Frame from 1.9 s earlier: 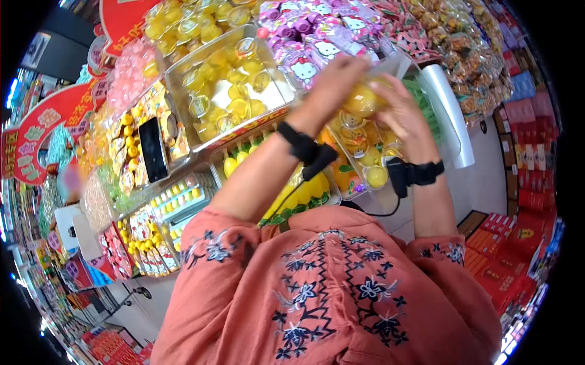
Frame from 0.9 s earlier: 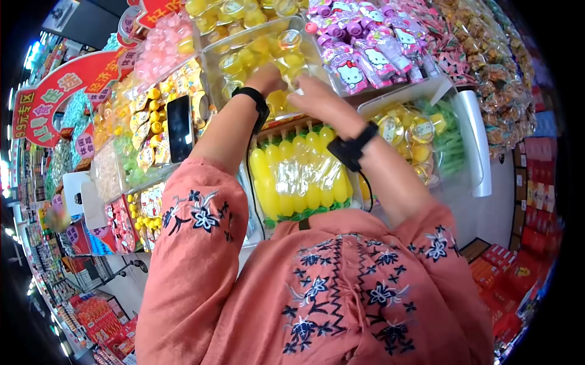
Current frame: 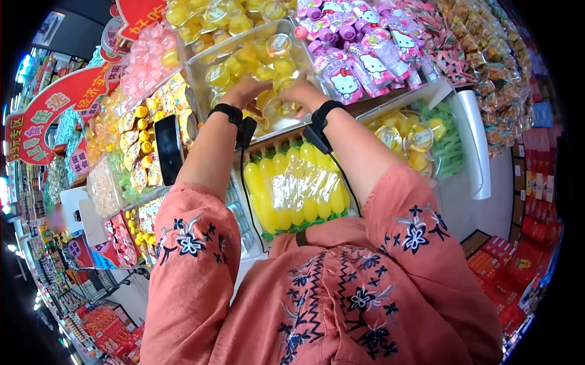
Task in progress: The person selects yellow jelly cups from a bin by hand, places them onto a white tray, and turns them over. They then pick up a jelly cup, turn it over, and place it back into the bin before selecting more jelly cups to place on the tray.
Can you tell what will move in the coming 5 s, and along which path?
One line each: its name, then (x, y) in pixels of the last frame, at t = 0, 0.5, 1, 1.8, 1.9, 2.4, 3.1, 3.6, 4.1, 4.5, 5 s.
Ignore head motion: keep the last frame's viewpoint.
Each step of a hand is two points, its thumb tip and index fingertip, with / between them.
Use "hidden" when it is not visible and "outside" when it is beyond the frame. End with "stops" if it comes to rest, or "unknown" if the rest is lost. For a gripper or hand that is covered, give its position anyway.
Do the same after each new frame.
handful of yellow jelly cups: (272, 102) (270, 100) (270, 101) (282, 83) (317, 87) (431, 148) (404, 137) stops
handful of yellow jelly cups: hidden hidden hidden hidden hidden (230, 92) hidden hidden (233, 89) (244, 95) (261, 94)
left hand: (276, 82)/(259, 79) (275, 80)/(256, 72) (274, 80)/(262, 73) (287, 68)/(272, 45) (330, 78)/(312, 44) (445, 147)/(431, 117) (242, 74)/(218, 64) (236, 74)/(217, 65) (241, 73)/(217, 63) (254, 72)/(227, 68) (269, 77)/(263, 78)
right hand: (279, 95)/(301, 75) (276, 78)/(280, 85) (275, 81)/(273, 84) (297, 83)/(319, 61) (336, 94)/(356, 71) (445, 163)/(454, 147) (428, 142)/(433, 119) (284, 102)/(288, 91) (267, 96)/(281, 82) (266, 91)/(280, 82) (272, 76)/(267, 82)

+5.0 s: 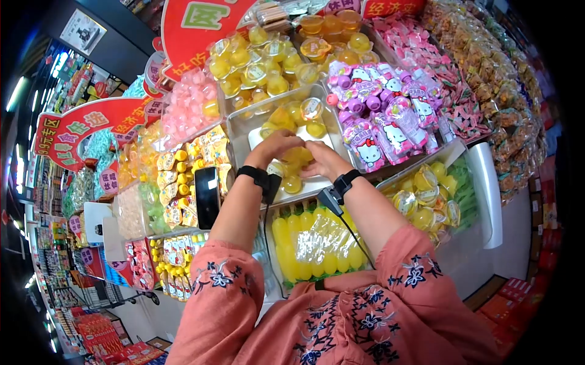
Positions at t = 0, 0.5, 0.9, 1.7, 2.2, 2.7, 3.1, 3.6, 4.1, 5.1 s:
handful of yellow jelly cups: (294, 156) (302, 157) (332, 153) (424, 204) stops
handful of yellow jelly cups: hidden hidden hidden hidden hidden (311, 166) (312, 169) (320, 173) (323, 170) (321, 168)
left hand: (302, 142)/(296, 141) (311, 141)/(305, 140) (356, 163)/(344, 143) (348, 151)/(337, 136) (298, 171)/(292, 145) (322, 169)/(325, 151) (322, 168)/(318, 158) (328, 174)/(320, 163) (341, 178)/(334, 152) (330, 151)/(331, 161)
right hand: (305, 141)/(300, 145) (309, 141)/(301, 139) (355, 153)/(354, 139) (477, 196)/(479, 183) (332, 215)/(330, 202) (325, 234)/(323, 224) (320, 249)/(318, 241) (331, 248)/(327, 241) (338, 243)/(333, 238) (340, 214)/(338, 198)

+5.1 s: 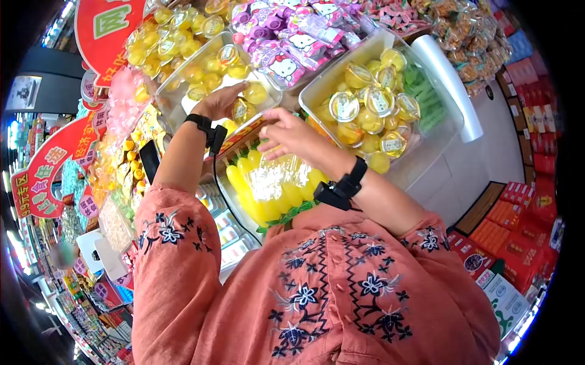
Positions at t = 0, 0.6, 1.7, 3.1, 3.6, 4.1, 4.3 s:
handful of yellow jelly cups: (248, 102) (296, 89) (359, 99) hidden hidden hidden hidden
handful of yellow jelly cups: hidden hidden (218, 137) (221, 128) (221, 128) (337, 85) (390, 104)
left hand: (248, 82)/(257, 92) (285, 67)/(305, 66) (239, 126)/(223, 126) (227, 113)/(231, 117) (235, 115)/(235, 118) (323, 75)/(324, 65) (382, 89)/(380, 76)
right hand: (264, 131)/(264, 119) (297, 103)/(291, 89) (279, 117)/(275, 107) (280, 128)/(276, 125) (284, 127)/(279, 124) (344, 92)/(327, 83) (406, 93)/(390, 82)

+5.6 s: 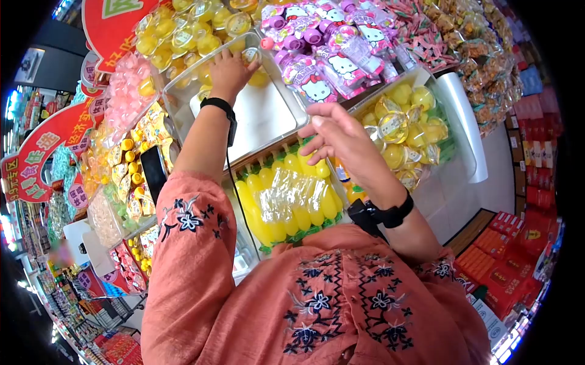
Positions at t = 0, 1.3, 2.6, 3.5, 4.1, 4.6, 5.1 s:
handful of yellow jelly cups: (250, 65) (253, 74) (268, 117) (270, 117) (258, 97) (400, 177) (399, 180)
left hand: (259, 61)/(239, 51) (257, 72)/(243, 59) (280, 106)/(271, 110) (278, 109)/(274, 110) (259, 87)/(266, 84) (407, 168)/(400, 158) (279, 118)/(271, 103)
right hand: (318, 120)/(307, 113) (296, 138)/(290, 134) (298, 142)/(289, 142) (303, 147)/(298, 148) (337, 148)/(326, 147) (428, 163)/(409, 159) (417, 171)/(418, 162)

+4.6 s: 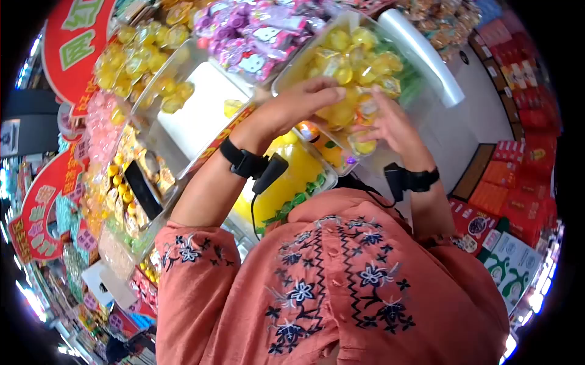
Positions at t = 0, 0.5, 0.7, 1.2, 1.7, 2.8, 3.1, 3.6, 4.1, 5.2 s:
yellow jelly cup: (233, 108) (233, 108) (233, 108) (222, 95) (323, 112) hidden hidden hidden hidden hidden
handful of yellow jelly cups: (177, 97) (177, 97) (177, 97) (177, 97) (177, 97) (180, 100) (203, 105) (201, 89) (361, 70) (342, 48)
yellow jelly cup: hidden hidden hidden hidden (151, 91) (151, 91) (151, 91) (151, 91) (151, 91) (193, 101)
left hand: (344, 92)/(343, 90) (230, 101)/(222, 92) (239, 98)/(235, 97) (223, 90)/(220, 90) (270, 66)/(268, 63) (179, 90)/(174, 90) (209, 107)/(200, 95) (205, 95)/(206, 85) (343, 63)/(331, 46) (201, 96)/(191, 94)
right hand: (377, 87)/(362, 94) (367, 98)/(371, 93) (354, 91)/(357, 87) (339, 91)/(337, 85) (335, 79)/(311, 92) (374, 87)/(378, 73) (358, 85)/(361, 71) (326, 96)/(325, 82) (390, 59)/(366, 58) (389, 58)/(385, 49)

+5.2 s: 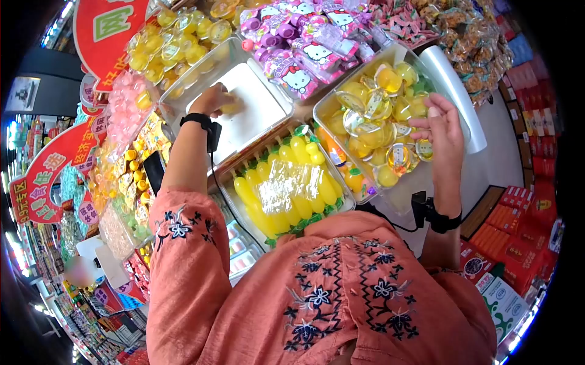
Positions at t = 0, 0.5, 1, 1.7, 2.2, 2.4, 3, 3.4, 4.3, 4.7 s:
yellow jelly cup: (229, 104) (197, 135) (227, 237) (237, 232) (242, 205) (239, 199) (198, 147) (209, 153) (213, 156) (200, 168)
left hand: (236, 100)/(226, 94) (177, 121)/(211, 105) (220, 188)/(247, 186) (213, 211)/(238, 197) (228, 209)/(243, 189) (224, 203)/(240, 185) (204, 202)/(223, 193) (214, 211)/(229, 203) (219, 203)/(233, 196) (216, 205)/(228, 205)
right hand: (433, 108)/(430, 97) (309, 151)/(300, 132) (258, 211)/(262, 207) (258, 205)/(262, 205) (256, 185)/(259, 187) (254, 179)/(256, 179) (209, 133)/(214, 132) (215, 143)/(219, 143) (220, 149)/(220, 148) (197, 137)/(201, 136)

